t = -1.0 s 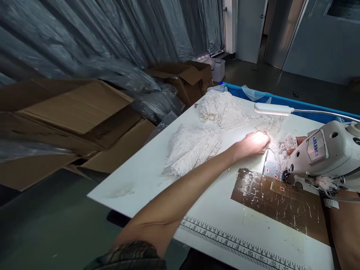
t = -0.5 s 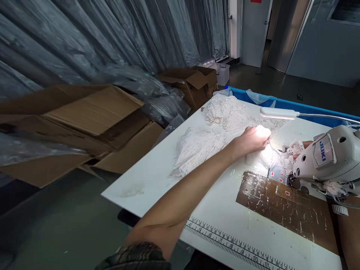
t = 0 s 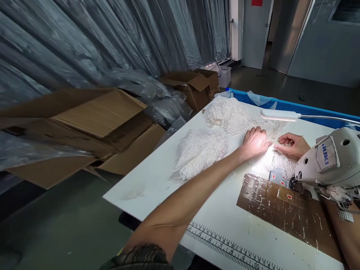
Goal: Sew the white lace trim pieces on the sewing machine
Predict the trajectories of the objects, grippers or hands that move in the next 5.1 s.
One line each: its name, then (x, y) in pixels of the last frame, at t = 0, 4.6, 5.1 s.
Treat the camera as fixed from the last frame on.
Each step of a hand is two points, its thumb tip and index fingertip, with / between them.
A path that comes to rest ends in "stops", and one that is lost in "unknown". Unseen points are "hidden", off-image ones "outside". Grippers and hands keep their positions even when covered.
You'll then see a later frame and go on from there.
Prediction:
white lace piece: (276, 160) (285, 164) (285, 164)
white lace piece: hidden (267, 220) (264, 213)
left hand: (270, 142)/(263, 138) (270, 207)/(274, 200) (263, 186)/(259, 186)

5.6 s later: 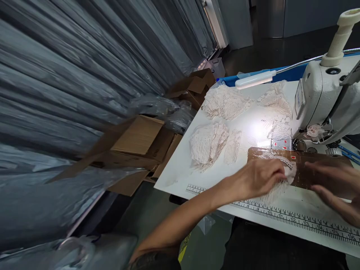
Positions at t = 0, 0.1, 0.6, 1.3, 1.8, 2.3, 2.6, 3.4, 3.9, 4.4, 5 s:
white lace piece: (280, 171) (281, 174) (239, 201) (262, 159) (268, 163) (280, 163) (279, 162) (275, 154) stops
left hand: (285, 173)/(282, 176) (290, 186)/(290, 189) (238, 178)/(241, 184) (253, 136)/(252, 133) (271, 146)/(262, 152) (271, 137)/(273, 134) (292, 177)/(293, 157) (288, 162)/(288, 164) (290, 161)/(291, 163) stops

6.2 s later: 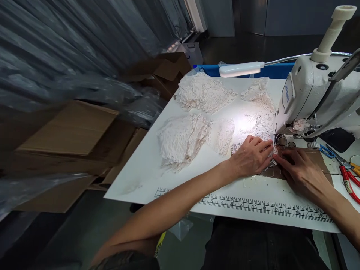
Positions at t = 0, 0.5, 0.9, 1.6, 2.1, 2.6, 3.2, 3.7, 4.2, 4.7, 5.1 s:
white lace piece: (260, 147) (260, 144) (260, 144) (260, 141) (260, 141) (260, 141) (262, 137) (262, 132) stops
left hand: (273, 156)/(272, 148) (271, 151)/(274, 146) (270, 153)/(274, 147) (270, 154)/(274, 148) (270, 153)/(274, 147) (270, 153)/(272, 149) (274, 146)/(273, 140) (274, 150)/(273, 150) (276, 150)/(275, 150) (276, 144)/(273, 146) (276, 147)/(272, 149)
right hand: (284, 163)/(274, 156) (280, 161)/(273, 153) (281, 162)/(272, 154) (282, 161)/(273, 153) (283, 161)/(273, 153) (283, 161)/(272, 153) (287, 153)/(278, 144) (294, 147)/(289, 147) (294, 151)/(289, 154) (292, 150)/(285, 148) (289, 152)/(280, 147)

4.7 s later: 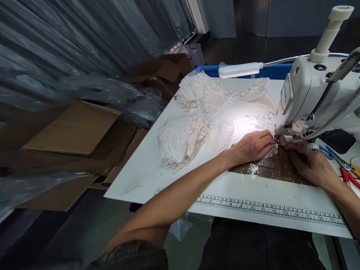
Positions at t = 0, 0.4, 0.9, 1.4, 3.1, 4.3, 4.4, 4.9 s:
white lace piece: (262, 131) (261, 132) (261, 134) (261, 135) (258, 125) (263, 123) stops
white lace piece: (224, 133) (224, 133) (224, 133) (224, 133) (224, 133) (214, 129) (223, 136) (257, 172)
left hand: (275, 145)/(272, 147) (275, 147)/(271, 150) (271, 153)/(272, 153) (272, 157)/(270, 155) (271, 155)/(272, 142) (229, 147)/(219, 148) (232, 153)/(225, 159) (257, 154)/(253, 149)
right hand: (291, 151)/(284, 149) (288, 153)/(280, 148) (288, 153)/(279, 146) (284, 158)/(273, 151) (293, 148)/(290, 147) unknown

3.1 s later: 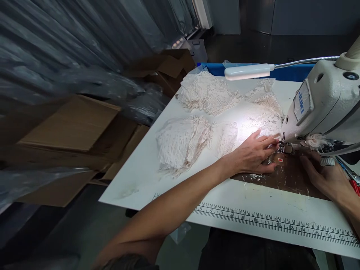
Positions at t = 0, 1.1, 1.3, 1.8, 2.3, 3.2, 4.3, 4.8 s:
white lace piece: (226, 139) (218, 133) (227, 141) (263, 182) (286, 191) (275, 177) (259, 176) (265, 164)
left hand: (277, 163)/(278, 148) (233, 153)/(223, 153) (236, 160)/(228, 165) (264, 163)/(259, 156) (296, 207)/(292, 202) (282, 166)/(282, 164) (281, 155)/(274, 158) (272, 180)/(269, 176)

